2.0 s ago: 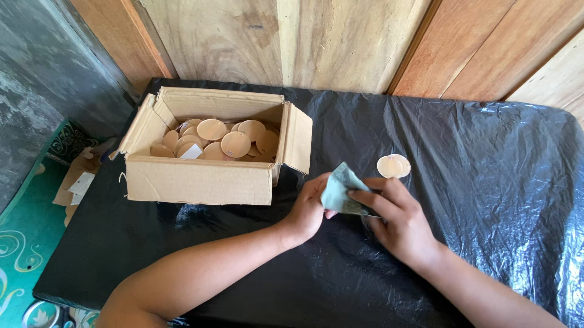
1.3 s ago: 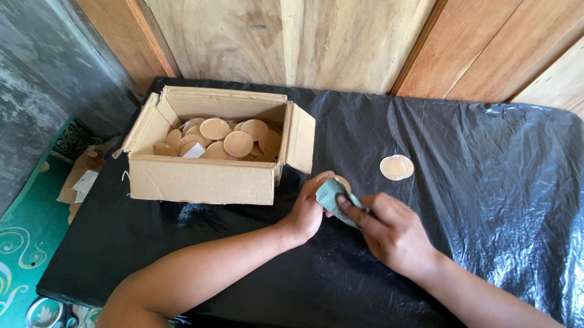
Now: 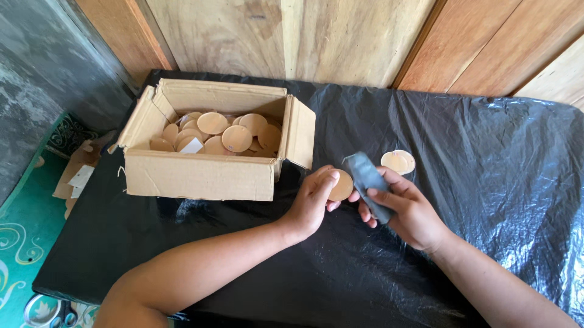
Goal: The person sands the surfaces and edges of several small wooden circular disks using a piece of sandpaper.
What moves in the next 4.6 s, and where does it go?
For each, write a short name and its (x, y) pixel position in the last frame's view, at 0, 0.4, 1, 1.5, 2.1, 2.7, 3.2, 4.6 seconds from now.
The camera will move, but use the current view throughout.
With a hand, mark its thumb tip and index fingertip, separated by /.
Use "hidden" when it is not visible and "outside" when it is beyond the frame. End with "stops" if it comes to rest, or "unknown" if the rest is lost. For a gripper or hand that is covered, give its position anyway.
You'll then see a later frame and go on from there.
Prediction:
green-backed sandpaper piece: (367, 182) (354, 175) (349, 185) (348, 182) (344, 189) (346, 188) (349, 180) (378, 155)
right hand: (370, 191)/(360, 180) (359, 201)/(352, 197) (370, 206)/(349, 197) (373, 207)/(343, 193) (367, 205)/(338, 192) (367, 202)/(339, 189) (372, 201)/(347, 190) (390, 182)/(368, 155)

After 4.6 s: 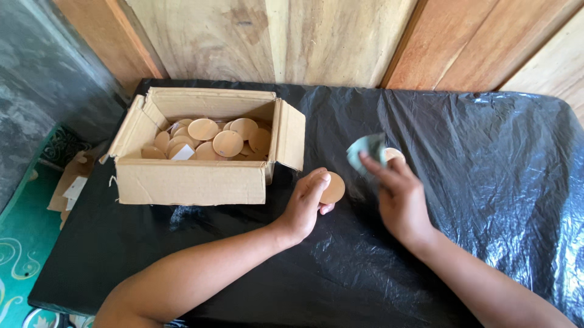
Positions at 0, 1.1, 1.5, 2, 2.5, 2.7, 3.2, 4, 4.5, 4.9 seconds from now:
green-backed sandpaper piece: (367, 153) (365, 162) (348, 173) (339, 182) (333, 190) (332, 195) (334, 187) (341, 184) (343, 179) (337, 184)
left hand: (329, 175)/(328, 195) (330, 177)/(328, 194) (332, 178)/(338, 180) (320, 166)/(326, 185) (321, 168)/(327, 186) (322, 170)/(328, 188) (322, 169)/(327, 185) (325, 170)/(326, 195) stops
right hand: (380, 179)/(356, 153) (381, 187)/(357, 164) (368, 199)/(344, 176) (362, 199)/(340, 190) (357, 202)/(335, 196) (353, 209)/(329, 202) (354, 204)/(336, 197) (368, 201)/(341, 192) (363, 192)/(344, 187) (356, 197)/(343, 192)

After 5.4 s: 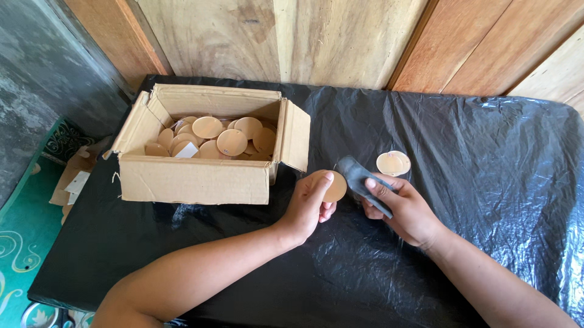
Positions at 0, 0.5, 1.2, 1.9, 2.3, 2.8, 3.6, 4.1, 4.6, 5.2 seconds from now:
green-backed sandpaper piece: (361, 182) (357, 173) (350, 182) (347, 189) (362, 167) (358, 179) (349, 183) (344, 193) (350, 180) (358, 163)
small round wooden disk: (332, 186) (331, 185) (328, 184) (328, 187) (332, 186) (330, 193) (327, 193) (322, 194) (328, 194) (335, 195)
left hand: (333, 172)/(327, 204) (332, 171)/(327, 201) (328, 173)/(331, 191) (331, 174)/(325, 199) (334, 173)/(326, 203) (332, 175)/(327, 200) (328, 175)/(326, 195) (328, 176)/(326, 195) (331, 176)/(327, 198) (337, 182)/(337, 203)
right hand: (368, 183)/(357, 190) (363, 191)/(349, 173) (370, 205)/(344, 197) (366, 209)/(340, 202) (380, 194)/(355, 178) (375, 204)/(349, 194) (372, 202)/(346, 199) (366, 209)/(338, 205) (373, 197)/(349, 194) (379, 189)/(354, 183)

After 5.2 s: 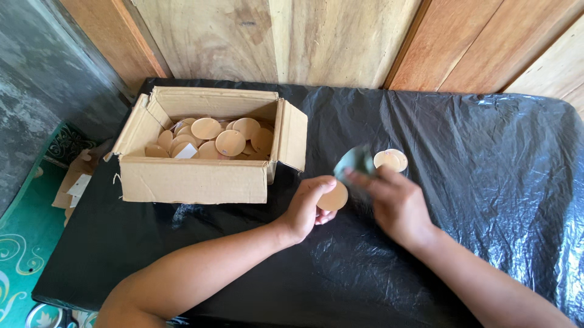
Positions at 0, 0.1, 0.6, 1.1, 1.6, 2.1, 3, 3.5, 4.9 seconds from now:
green-backed sandpaper piece: (355, 163) (376, 149) (351, 176) (343, 183) (340, 188) (350, 173) (347, 179) (338, 191) (345, 179)
small round wooden disk: (332, 195) (333, 191) (331, 185) (326, 194) (321, 192) (327, 188) (331, 198) (322, 198) (324, 185)
left hand: (335, 182)/(335, 202) (335, 181)/(336, 198) (328, 171)/(343, 187) (326, 174)/(332, 195) (326, 172)/(327, 199) (328, 166)/(324, 203) (336, 183)/(325, 212) (330, 179)/(326, 208) (320, 167)/(325, 202)
right hand: (376, 188)/(351, 182) (385, 170)/(366, 160) (369, 194)/(346, 190) (365, 200)/(341, 195) (364, 204)/(335, 198) (367, 196)/(344, 190) (369, 197)/(343, 190) (359, 209)/(338, 204) (360, 202)/(341, 194)

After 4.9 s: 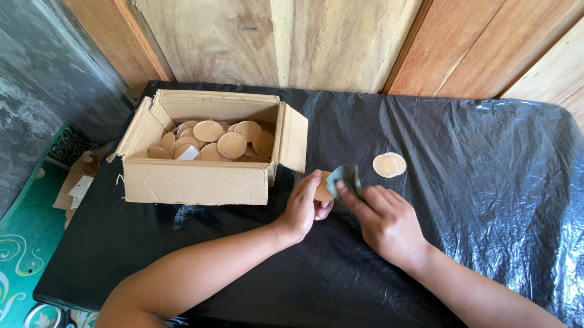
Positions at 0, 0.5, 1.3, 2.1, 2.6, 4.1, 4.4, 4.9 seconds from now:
green-backed sandpaper piece: (344, 180) (366, 157) (368, 157) (414, 135) (393, 142) (354, 183) (353, 184) (350, 169)
small round wooden disk: (324, 186) (328, 183) (350, 196) (381, 167) stops
small round wooden disk: (232, 145) (232, 145) (232, 145) (232, 145) hidden (330, 187) stops
left hand: (319, 168)/(324, 202) (321, 168)/(324, 204) (346, 193)/(355, 200) (315, 140)/(320, 130) (253, 151)/(249, 127) (336, 179)/(334, 178) stops
right hand: (359, 203)/(340, 195) (385, 182)/(363, 171) (364, 185)/(363, 171) (395, 157)/(408, 131) (389, 165)/(389, 140) (352, 204)/(350, 184) (357, 184)/(349, 187) (350, 200)/(353, 194)

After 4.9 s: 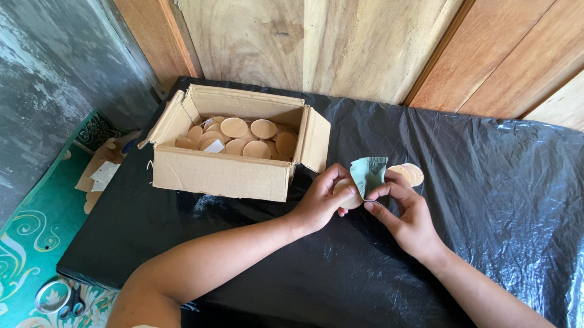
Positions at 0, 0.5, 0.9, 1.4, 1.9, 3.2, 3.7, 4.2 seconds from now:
green-backed sandpaper piece: (370, 176) (374, 176) (378, 186) (392, 177) (373, 188) (374, 186) (369, 191) (382, 177)
right hand: (366, 206)/(370, 200) (371, 198)/(368, 193) (369, 204)/(361, 193) (389, 196)/(375, 188) (383, 206)/(367, 197) (382, 206)/(370, 202) (374, 213)/(361, 208) (381, 198)/(373, 196)

